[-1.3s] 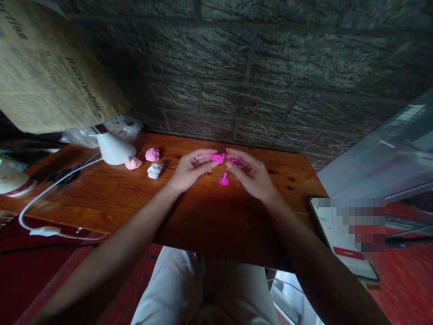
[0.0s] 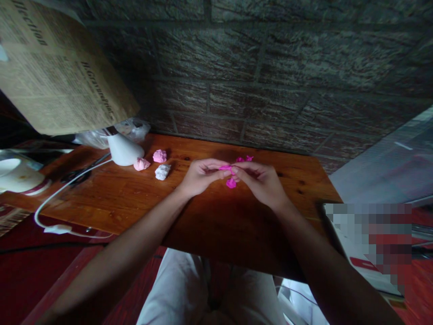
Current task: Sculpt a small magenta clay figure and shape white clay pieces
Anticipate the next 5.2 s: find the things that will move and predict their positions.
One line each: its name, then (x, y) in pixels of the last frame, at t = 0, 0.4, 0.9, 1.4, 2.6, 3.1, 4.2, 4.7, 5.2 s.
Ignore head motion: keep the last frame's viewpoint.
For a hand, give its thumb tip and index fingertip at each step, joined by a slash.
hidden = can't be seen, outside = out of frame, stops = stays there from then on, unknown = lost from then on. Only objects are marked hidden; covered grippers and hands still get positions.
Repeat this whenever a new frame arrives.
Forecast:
magenta clay piece: (227, 168) (230, 167) (232, 170) (235, 163) (244, 158) (244, 156) (241, 164) (239, 161) (239, 166)
left hand: (230, 176)/(228, 168) (229, 173)/(230, 165) (231, 178)/(228, 173) (233, 172)/(231, 171) (245, 159)/(242, 164) (245, 158)/(240, 165) (244, 161)/(242, 161) (241, 156)/(238, 154) (244, 160)/(241, 160)
right hand: (232, 172)/(227, 169) (234, 168)/(230, 168) (229, 174)/(226, 171) (233, 171)/(233, 160) (247, 160)/(244, 150) (243, 163)/(240, 160) (245, 160)/(240, 157) (246, 158)/(238, 156) (244, 161)/(238, 160)

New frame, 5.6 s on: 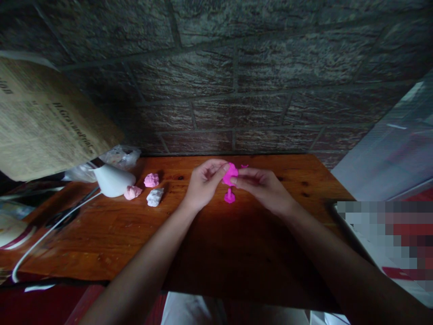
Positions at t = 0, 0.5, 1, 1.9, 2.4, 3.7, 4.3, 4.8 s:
left hand: (235, 169)/(232, 168) (232, 168)/(231, 166) (235, 173)/(233, 172) (234, 177)/(232, 172) (231, 172)/(229, 170) (238, 178)/(234, 182) (237, 174)/(231, 179) (237, 172)/(229, 180)
right hand: (233, 177)/(227, 175) (233, 175)/(226, 172) (235, 176)/(230, 175) (234, 177)/(232, 172) (233, 177)/(230, 172) (236, 171)/(232, 174) (233, 175)/(228, 178) (230, 179)/(229, 187)

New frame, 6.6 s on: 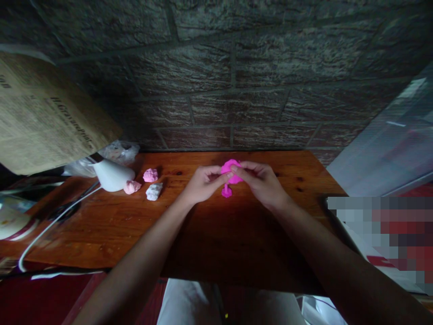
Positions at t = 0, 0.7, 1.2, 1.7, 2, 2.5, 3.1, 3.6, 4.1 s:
magenta clay piece: (232, 171) (233, 167) (241, 173) (264, 172) (255, 184) (249, 177) (243, 175) (237, 173) (230, 182)
left hand: (237, 176)/(233, 182) (232, 169)/(231, 170) (239, 182)/(241, 179) (222, 165)/(225, 163) (218, 162)/(221, 162) (254, 190)/(256, 170) (239, 178)/(249, 166) (240, 184)/(245, 163) (242, 192)/(248, 161)
right hand: (231, 169)/(227, 172) (232, 169)/(230, 163) (238, 160)/(232, 165) (253, 147)/(241, 162) (238, 170)/(239, 156) (267, 140)/(241, 159) (230, 173)/(223, 173) (227, 177)/(221, 178) (230, 179)/(227, 174)

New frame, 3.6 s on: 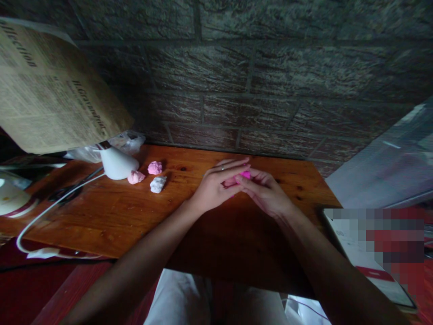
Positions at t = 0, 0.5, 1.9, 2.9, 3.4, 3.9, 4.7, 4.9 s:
magenta clay piece: (245, 176) (238, 184) (243, 175) (241, 173) (241, 178) (239, 176) (240, 178) (241, 181)
left hand: (246, 187)/(254, 168) (247, 195)/(258, 167) (241, 183)/(253, 168) (247, 185)/(252, 159) (240, 181)/(252, 170) (245, 186)/(250, 161) (239, 176)/(247, 168) (240, 186)/(249, 168)
right hand: (237, 179)/(229, 179) (239, 181)/(235, 176) (240, 176)/(237, 174) (243, 170)/(242, 163) (243, 169)/(238, 173) (241, 171)/(238, 168) (243, 172)/(238, 173) (242, 174)/(237, 176)

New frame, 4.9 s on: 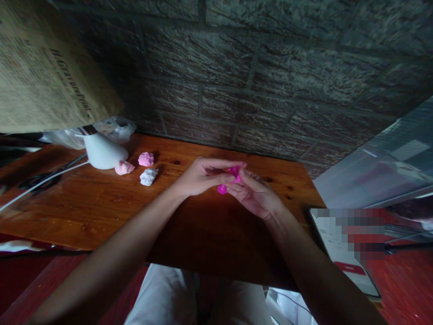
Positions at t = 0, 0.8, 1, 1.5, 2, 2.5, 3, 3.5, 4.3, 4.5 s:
left hand: (236, 182)/(245, 165) (238, 183)/(247, 146) (238, 182)/(248, 157) (239, 180)/(247, 167) (244, 197)/(255, 162) (238, 185)/(241, 173) (239, 187)/(245, 167) (236, 179)/(242, 170) (241, 188)/(245, 151) (239, 185)/(243, 155)
right hand: (239, 171)/(233, 172) (236, 170)/(233, 166) (237, 170)/(234, 166) (243, 171)/(237, 170) (230, 179)/(226, 178) (236, 170)/(227, 173) (239, 173)/(234, 166) (244, 165)/(228, 170) (235, 173)/(229, 171) (234, 174)/(227, 173)

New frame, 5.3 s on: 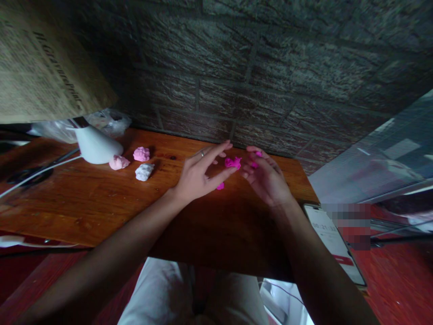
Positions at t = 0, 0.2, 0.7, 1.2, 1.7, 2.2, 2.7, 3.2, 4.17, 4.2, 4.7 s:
magenta clay piece: (258, 156) (260, 163) (256, 175) (252, 185) hidden hidden hidden hidden hidden hidden hidden
left hand: (233, 171)/(235, 142) (223, 157)/(224, 143) (217, 153)/(219, 150) (212, 151)/(216, 151) (213, 151)/(217, 156) (214, 152)/(217, 157) (214, 152)/(217, 158) (214, 153)/(216, 159) (211, 151)/(213, 158) (211, 151)/(213, 157) (212, 156)/(213, 160)
right hand: (251, 150)/(249, 151) (256, 147)/(253, 156) (264, 145)/(256, 157) (247, 159)/(236, 162) (245, 190)/(247, 177) (246, 204)/(248, 185) (245, 222)/(242, 198) (250, 205)/(251, 183) (246, 211)/(247, 190) (246, 214)/(245, 192) (252, 201)/(257, 182)

